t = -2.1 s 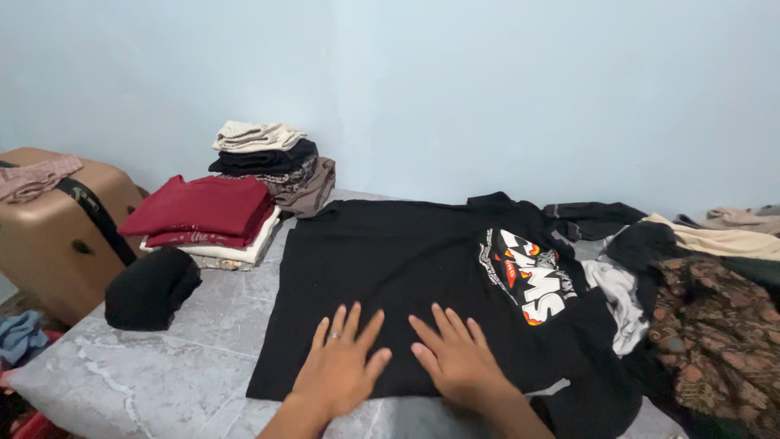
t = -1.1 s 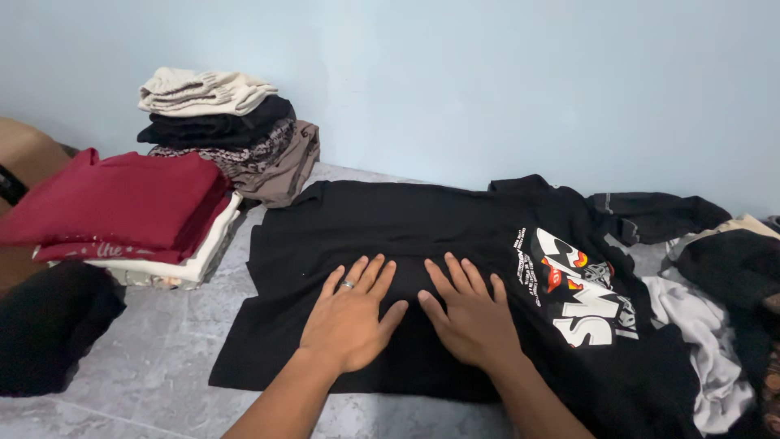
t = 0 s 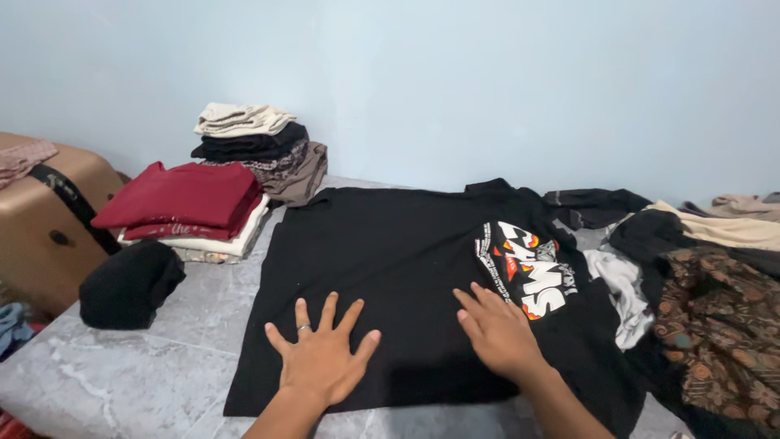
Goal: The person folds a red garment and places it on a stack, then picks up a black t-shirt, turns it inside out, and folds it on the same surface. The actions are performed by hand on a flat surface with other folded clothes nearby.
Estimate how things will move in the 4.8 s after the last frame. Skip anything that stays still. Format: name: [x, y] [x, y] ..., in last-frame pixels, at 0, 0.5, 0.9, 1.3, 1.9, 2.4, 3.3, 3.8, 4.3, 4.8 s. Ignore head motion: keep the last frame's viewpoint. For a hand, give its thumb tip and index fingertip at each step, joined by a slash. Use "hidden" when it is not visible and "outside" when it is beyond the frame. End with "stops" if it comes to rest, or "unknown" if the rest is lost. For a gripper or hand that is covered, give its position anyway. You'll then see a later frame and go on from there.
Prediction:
black t-shirt with printed logo: [427, 296] [417, 298] [411, 290] [412, 295] [416, 296] [425, 294] [423, 278] [415, 293] [392, 300] [404, 289]
left hand: [373, 337]/[354, 302] [382, 319]/[378, 307] [381, 316]/[376, 297] [397, 328]/[382, 296] [320, 302]/[295, 276] [417, 305]/[406, 283] [397, 275]/[387, 248] [384, 323]/[376, 293] [326, 327]/[299, 300] [474, 270]/[463, 261]
right hand: [460, 313]/[454, 285] [480, 295]/[491, 294] [470, 283]/[482, 284] [447, 277]/[456, 276] [455, 323]/[468, 281] [438, 299]/[445, 285] [411, 282]/[432, 241] [397, 332]/[426, 287] [503, 282]/[513, 274] [513, 284]/[519, 257]

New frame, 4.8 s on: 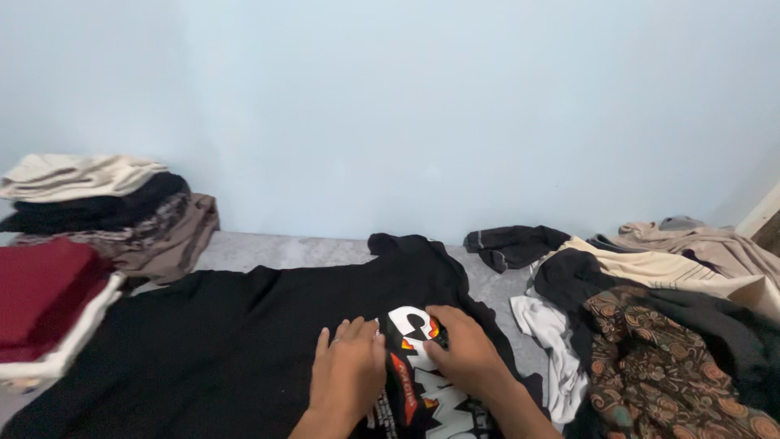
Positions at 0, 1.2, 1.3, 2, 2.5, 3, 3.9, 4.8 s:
black t-shirt with printed logo: [299, 372] [298, 369] [296, 370] [304, 380] [327, 379] [327, 380] [307, 366] [329, 381]
left hand: [381, 336]/[370, 323] [385, 340]/[378, 303] [380, 345]/[369, 307] [351, 293]/[350, 282] [366, 297]/[355, 295] [371, 292]/[355, 294] [393, 302]/[381, 270] [382, 247]/[371, 236]
right hand: [428, 345]/[433, 309] [427, 335]/[448, 299] [425, 345]/[450, 309] [474, 302]/[493, 310] [487, 299]/[506, 304] [470, 309]/[483, 315] [390, 278]/[385, 266] [467, 270]/[471, 279]

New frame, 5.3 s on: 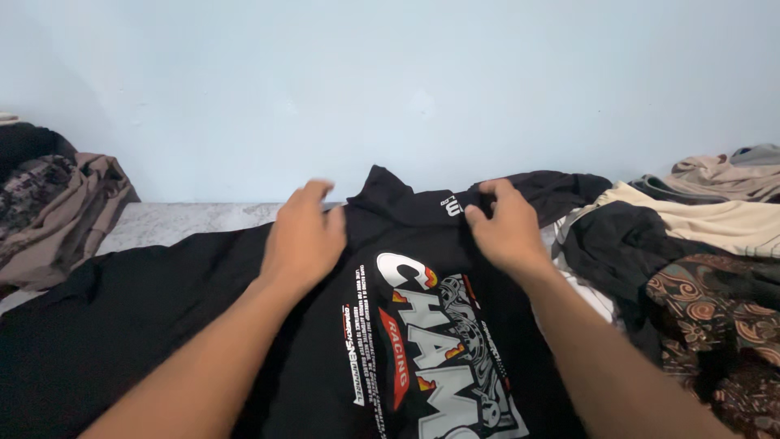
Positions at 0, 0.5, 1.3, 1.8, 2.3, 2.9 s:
black t-shirt with printed logo: [305, 348] [296, 345] [304, 325] [296, 338] [304, 292] [304, 291]
left hand: [334, 211]/[325, 189] [193, 254]/[181, 238] [299, 224]/[287, 202] [348, 293]/[336, 256] [332, 223]/[322, 194] [396, 331]/[383, 287]
right hand: [468, 206]/[485, 184] [437, 234]/[445, 221] [428, 220]/[451, 187] [409, 278]/[446, 250] [399, 221]/[426, 194] [456, 302]/[456, 275]

